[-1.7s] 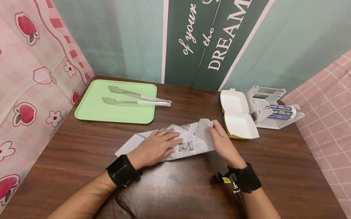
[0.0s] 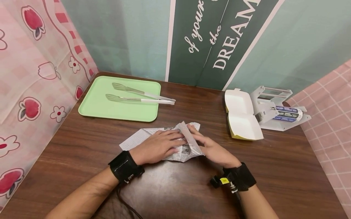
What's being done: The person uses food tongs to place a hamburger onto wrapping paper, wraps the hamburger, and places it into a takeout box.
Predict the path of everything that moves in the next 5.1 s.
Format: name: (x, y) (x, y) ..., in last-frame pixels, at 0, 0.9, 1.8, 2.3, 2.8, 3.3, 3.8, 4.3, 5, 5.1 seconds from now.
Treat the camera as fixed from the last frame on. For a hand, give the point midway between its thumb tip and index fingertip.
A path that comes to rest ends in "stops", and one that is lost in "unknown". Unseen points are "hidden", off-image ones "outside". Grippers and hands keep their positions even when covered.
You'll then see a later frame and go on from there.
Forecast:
left hand: (186, 148) (182, 141) (181, 142) (166, 134) (143, 137) (143, 137) (148, 134) (166, 139) stops
right hand: (192, 140) (182, 147) (182, 142) (181, 145) stops

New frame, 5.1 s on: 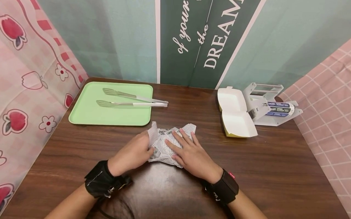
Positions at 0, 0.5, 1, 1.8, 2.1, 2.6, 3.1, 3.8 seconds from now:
left hand: (157, 143) (168, 143) (181, 147) (176, 140) (178, 142) (178, 143) (179, 142) (181, 146)
right hand: (172, 150) (172, 151) (175, 151) (179, 155) (180, 145) (179, 149) (183, 151) (185, 150)

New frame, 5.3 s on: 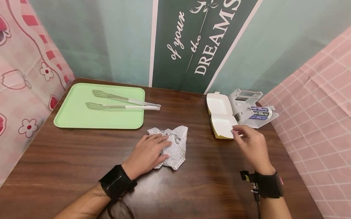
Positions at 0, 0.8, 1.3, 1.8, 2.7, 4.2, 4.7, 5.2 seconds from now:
right hand: (238, 131) (261, 120) (259, 114) (259, 113) stops

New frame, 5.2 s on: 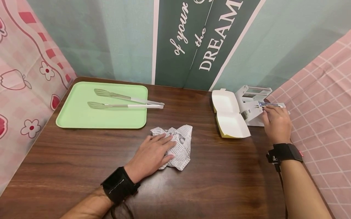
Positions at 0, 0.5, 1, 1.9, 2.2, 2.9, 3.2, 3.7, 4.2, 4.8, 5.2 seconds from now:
right hand: (271, 109) (272, 110) (271, 112) (270, 111) (270, 112) (270, 111) (270, 112) (276, 108) (285, 107) (293, 106) (300, 107)

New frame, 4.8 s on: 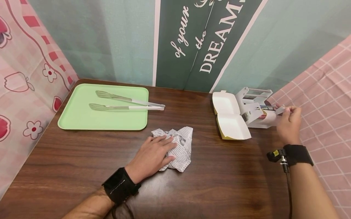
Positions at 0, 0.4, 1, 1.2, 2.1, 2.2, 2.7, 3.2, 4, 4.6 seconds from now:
blue sticker label: hidden hidden hidden hidden hidden hidden (271, 106) (273, 109) (273, 109) (261, 106)
right hand: (293, 107) (301, 109) (295, 109) (294, 108) (303, 109) (303, 109) (304, 108) (309, 109) (302, 106) (277, 105)

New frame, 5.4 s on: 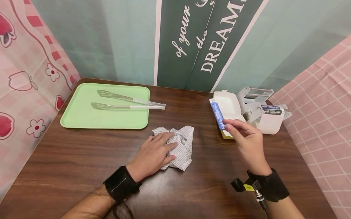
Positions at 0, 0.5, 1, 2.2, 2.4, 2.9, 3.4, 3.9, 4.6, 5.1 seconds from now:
blue sticker label: (218, 114) (196, 130) (184, 142) (179, 145) (179, 145) (180, 146) stops
right hand: (230, 124) (206, 138) (193, 147) (187, 150) (187, 151) (186, 153) (184, 153) (185, 152) (227, 133) (236, 143)

